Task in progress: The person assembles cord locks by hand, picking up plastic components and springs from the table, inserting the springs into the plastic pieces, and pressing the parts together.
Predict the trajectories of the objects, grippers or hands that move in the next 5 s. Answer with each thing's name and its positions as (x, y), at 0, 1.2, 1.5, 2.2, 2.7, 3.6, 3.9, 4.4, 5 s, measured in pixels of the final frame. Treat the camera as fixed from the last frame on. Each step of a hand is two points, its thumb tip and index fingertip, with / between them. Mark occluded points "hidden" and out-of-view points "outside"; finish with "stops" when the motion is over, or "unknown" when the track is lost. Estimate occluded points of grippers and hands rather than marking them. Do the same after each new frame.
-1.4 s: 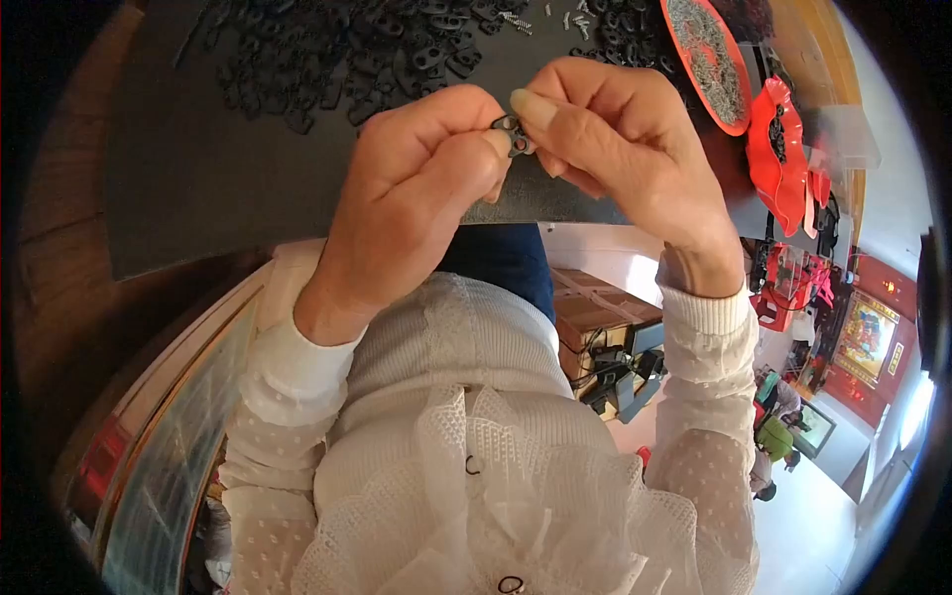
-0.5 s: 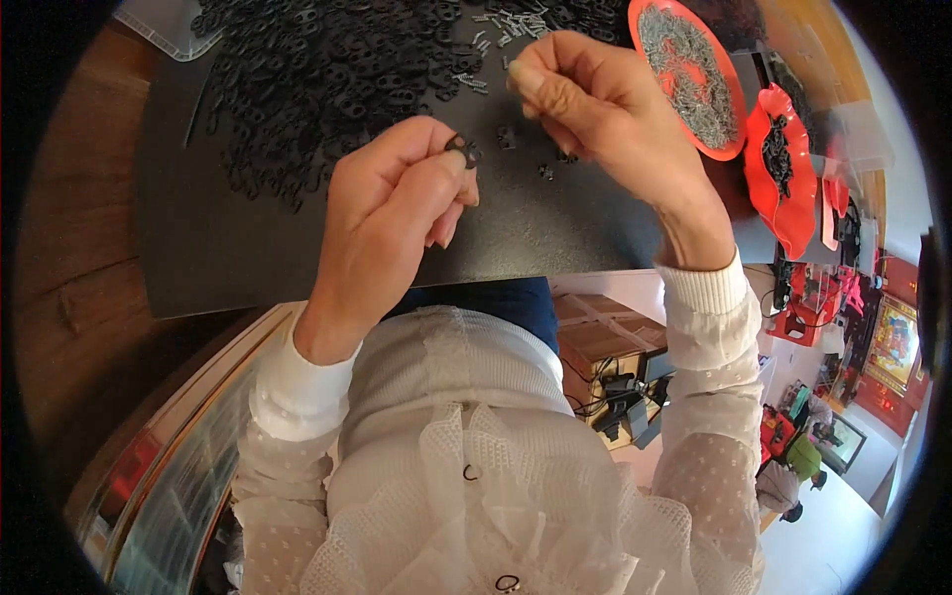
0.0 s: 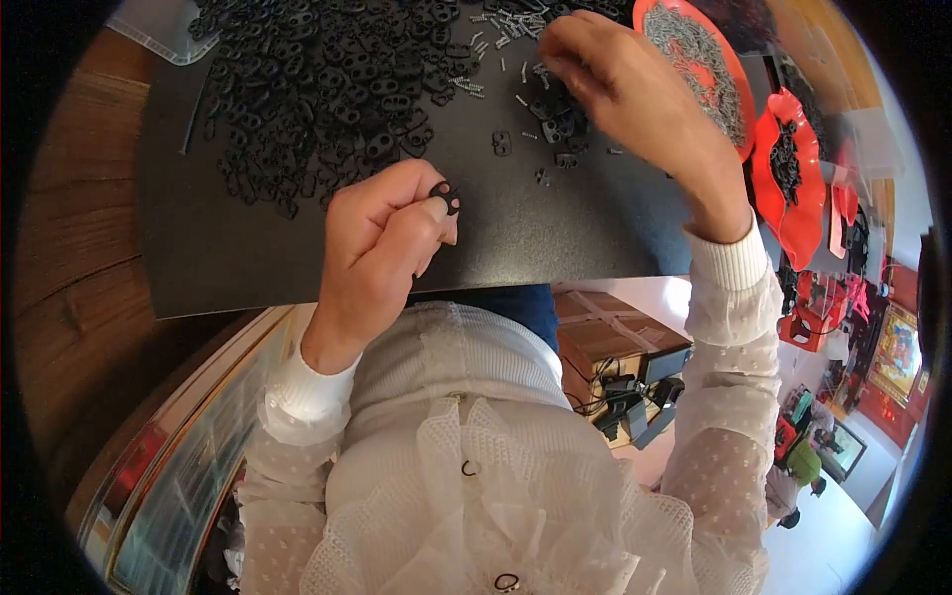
black plastic cord lock plunger: (445, 198) (441, 205) (451, 208) (454, 200) (448, 178) (450, 180) (452, 179) (449, 183) (450, 195)
small metal spring: hidden (539, 70) (540, 68) hidden hidden (454, 172) (449, 173) hidden hidden
left hand: (434, 202)/(443, 227) (426, 214)/(439, 228) (434, 220)/(433, 233) (430, 209)/(453, 224) (428, 184)/(449, 198) (430, 190)/(451, 203) (435, 193)/(445, 216) (441, 195)/(438, 217) (433, 201)/(453, 218)
right hand: (561, 58)/(555, 45) (578, 80)/(571, 67) (572, 84)/(566, 69) (566, 82)/(559, 64) (482, 138)/(499, 148) (447, 137)/(467, 166) (447, 137)/(465, 162) (437, 156)/(458, 180) (472, 186)/(473, 187)

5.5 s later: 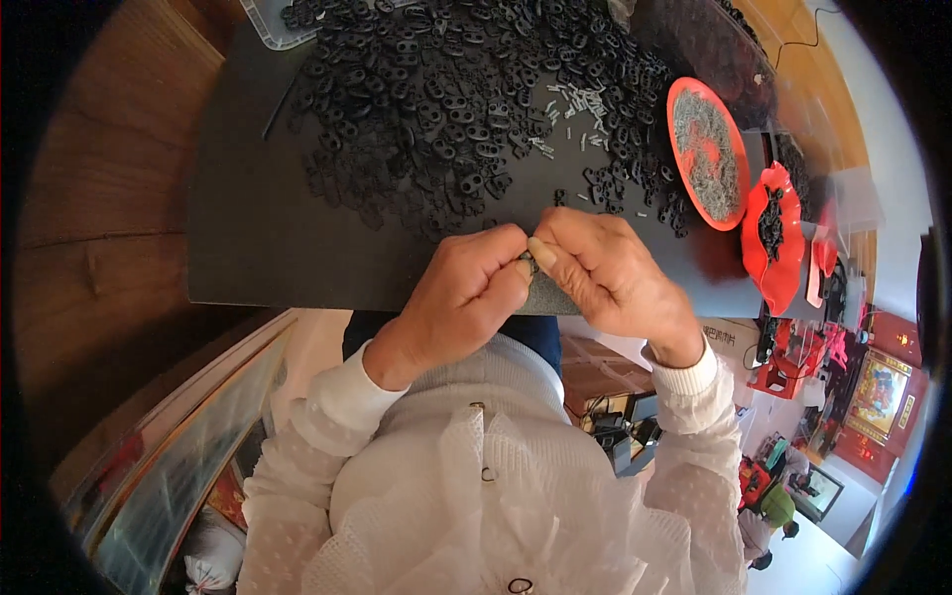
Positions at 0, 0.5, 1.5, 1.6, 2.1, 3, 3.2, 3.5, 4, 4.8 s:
black plastic cord lock plunger: (530, 263) (519, 261) (519, 267) (520, 269) (520, 268) (515, 262) (494, 261) (492, 266) (505, 261) (519, 266)
small metal spring: hidden (534, 256) (535, 264) (536, 266) (536, 264) (531, 257) (508, 253) (505, 258) (519, 256) (528, 264)
black oval cord lock housing: hidden hidden hidden hidden hidden hidden hidden (498, 222) (540, 251) (538, 266)
left hand: (523, 266)/(504, 280) (510, 267)/(497, 280) (503, 269)/(501, 284) (503, 269)/(501, 284) (508, 273)/(497, 279) (502, 265)/(495, 278) (479, 260)/(490, 281) (476, 260)/(494, 284) (492, 253)/(492, 281) (503, 266)/(495, 289)
right hand: (540, 254)/(549, 253) (550, 142)/(551, 140) (502, 34)/(501, 30) (479, 39)/(483, 33) (544, 32)/(532, 24) (501, 62)/(506, 57) (491, 188)/(489, 185) (503, 240)/(491, 225) (534, 220)/(562, 262) (528, 241)/(559, 270)

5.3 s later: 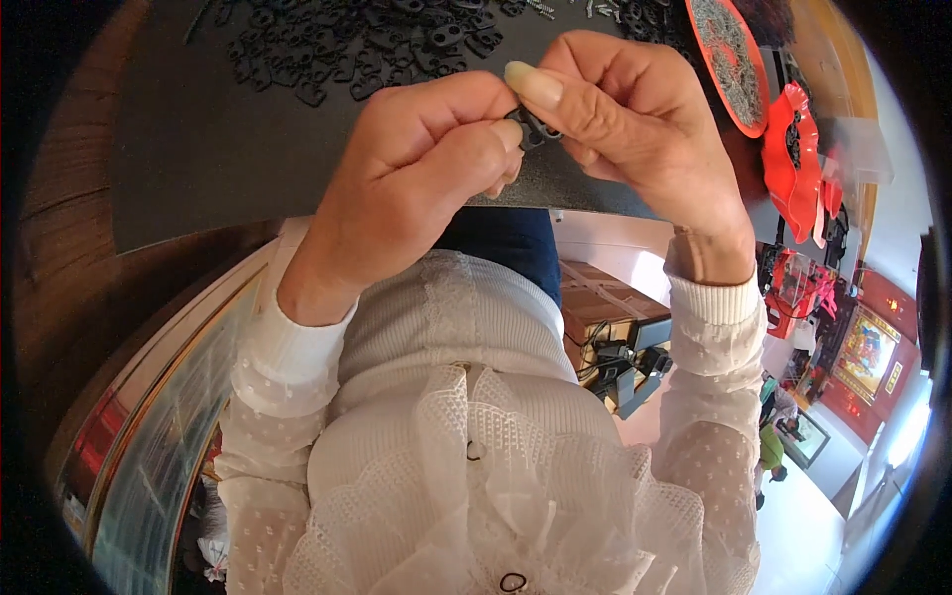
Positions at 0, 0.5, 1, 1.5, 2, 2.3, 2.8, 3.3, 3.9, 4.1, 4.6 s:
black plastic cord lock plunger: (524, 131) (527, 116) (533, 151) hidden hidden hidden hidden hidden hidden hidden hidden
black oval cord lock housing: (540, 120) (529, 94) (536, 134) (523, 164) (536, 160) (543, 147) hidden hidden hidden hidden hidden
left hand: (507, 135)/(500, 167) (488, 103)/(498, 145) (506, 111)/(490, 165) (503, 142)/(465, 167) (505, 145)/(478, 180) (524, 148)/(499, 178) (565, 187)/(516, 182) (547, 146)/(503, 176) (542, 160)/(499, 179) (537, 166)/(496, 183) (538, 143)/(507, 166)
right hand: (523, 76)/(565, 132) (500, 158)/(527, 74) (514, 186)/(555, 136) (518, 180)/(558, 161) (539, 187)/(556, 162) (574, 134)/(559, 173) (643, 166)/(620, 185) (811, 153)/(811, 146) (625, 73)/(623, 56) (593, 88)/(598, 66) (591, 101)/(590, 85)

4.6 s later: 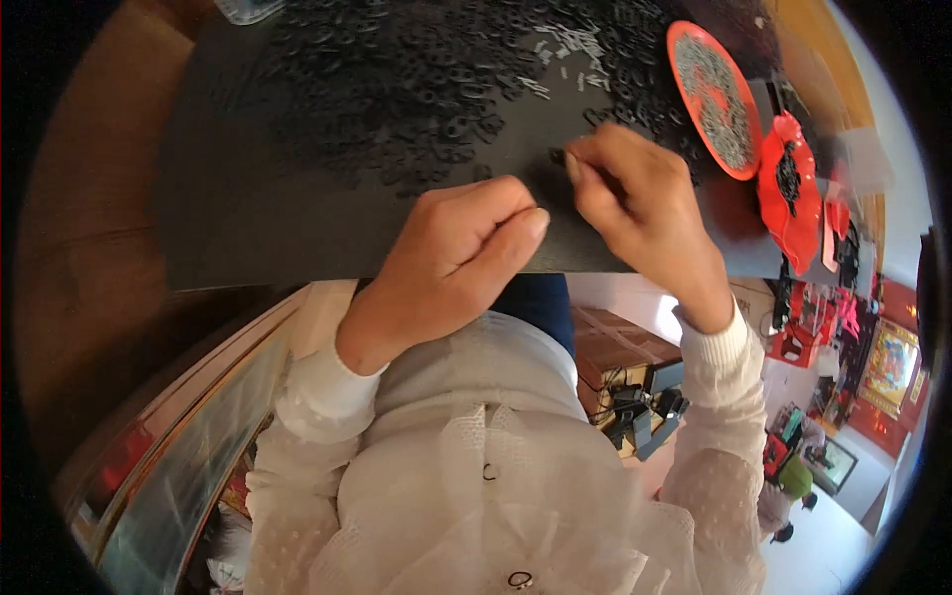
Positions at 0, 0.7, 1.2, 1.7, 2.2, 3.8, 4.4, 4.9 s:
black plastic cord lock plunger: (559, 156) hidden hidden (547, 247) (541, 242) (494, 208) (481, 198) (498, 208)
left hand: (535, 220)/(512, 240) (551, 218)/(517, 280) (533, 246)/(514, 260) (525, 258)/(503, 265) (524, 243)/(503, 257) (483, 207)/(529, 200) (466, 192)/(512, 193) (484, 208)/(530, 215)
right hand: (583, 175)/(581, 161) (530, 250)/(564, 233) (539, 229)/(562, 233) (556, 264)/(570, 251) (610, 145)/(617, 136) (550, 220)/(547, 202) (545, 211)/(545, 195) (561, 171)/(568, 169)

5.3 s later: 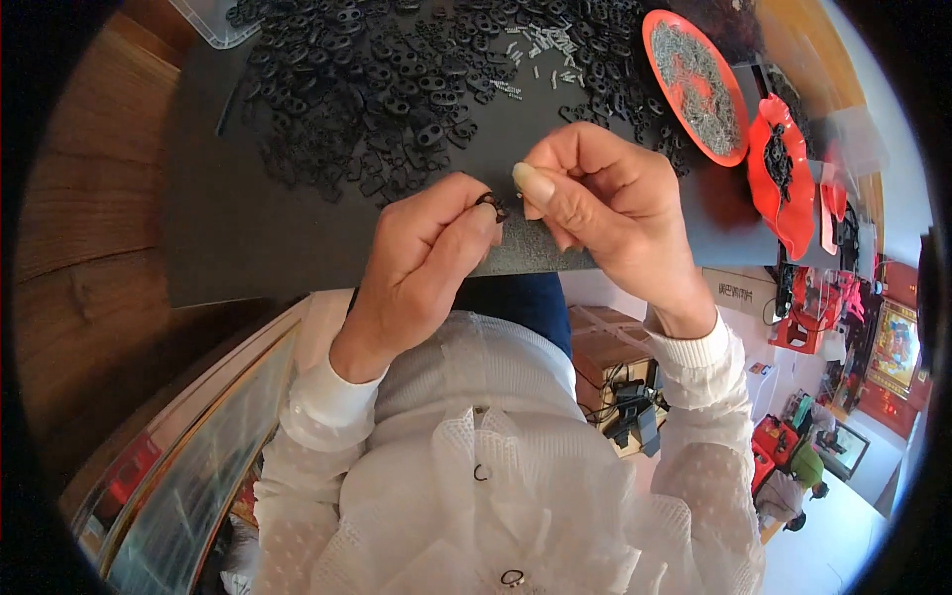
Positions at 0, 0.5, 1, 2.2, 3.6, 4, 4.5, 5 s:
black plastic cord lock plunger: (492, 207) (497, 214) (495, 213) (496, 234) (500, 231) (497, 226) (478, 204) (494, 221)
small metal spring: (519, 195) (508, 206) hidden (513, 227) (517, 223) (513, 218) (490, 189) (511, 215)
black oval cord lock housing: hidden hidden hidden hidden (588, 85) (555, 122) (498, 205) (536, 205)
left hand: (479, 210)/(486, 230) (486, 219)/(496, 231) (485, 217)/(493, 227) (483, 234)/(481, 255) (490, 233)/(482, 250) (483, 229)/(483, 250) (460, 203)/(486, 227) (481, 216)/(475, 247)
right hand: (528, 179)/(531, 190) (514, 191)/(520, 197) (505, 188)/(523, 208) (587, 165)/(587, 155) (608, 95)/(611, 88) (566, 142)/(561, 127) (506, 217)/(492, 205) (536, 171)/(552, 211)

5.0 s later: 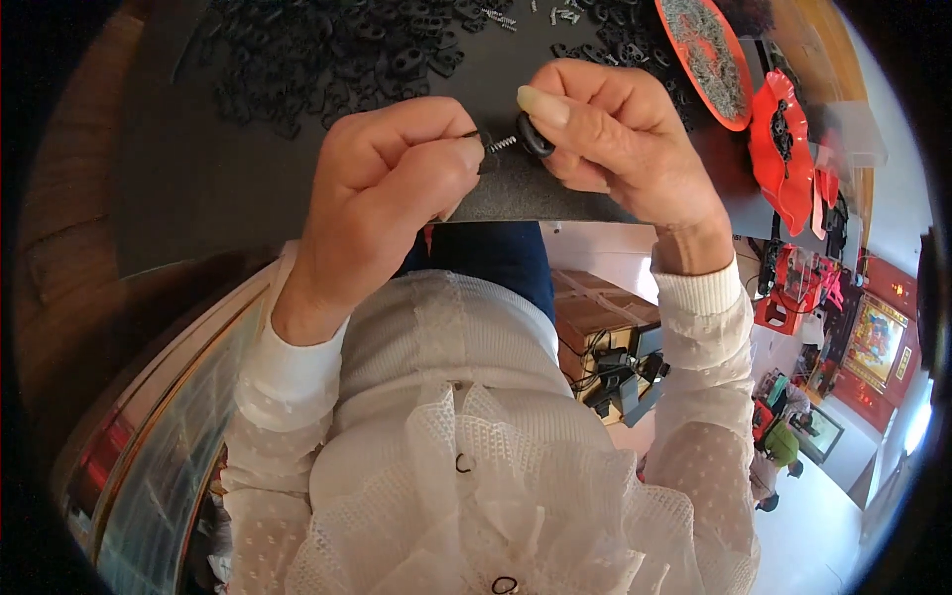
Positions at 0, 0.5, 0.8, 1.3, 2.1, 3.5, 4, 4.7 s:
black plastic cord lock plunger: (482, 152) (496, 157) (502, 158) (505, 154) (504, 150) (506, 181) (510, 196) (508, 172)
small metal spring: (503, 144) (513, 152) (513, 155) hidden hidden hidden (509, 182) (510, 162)
black oval cord lock housing: (534, 134) (536, 143) (524, 149) (521, 143) (506, 129) (516, 162) (517, 161) (513, 152)
left hand: (466, 145)/(458, 182) (482, 158)/(465, 192) (481, 162)/(472, 193) (485, 164)/(464, 203) (470, 144)/(475, 190) (500, 146)/(486, 190) (501, 142)/(485, 186) (499, 137)/(496, 165)
right hand: (537, 93)/(553, 144) (525, 110)/(562, 156) (512, 127)/(541, 153) (515, 115)/(547, 175) (490, 184)/(500, 104) (509, 201)/(543, 201) (509, 213)/(535, 211) (503, 207)/(523, 133)

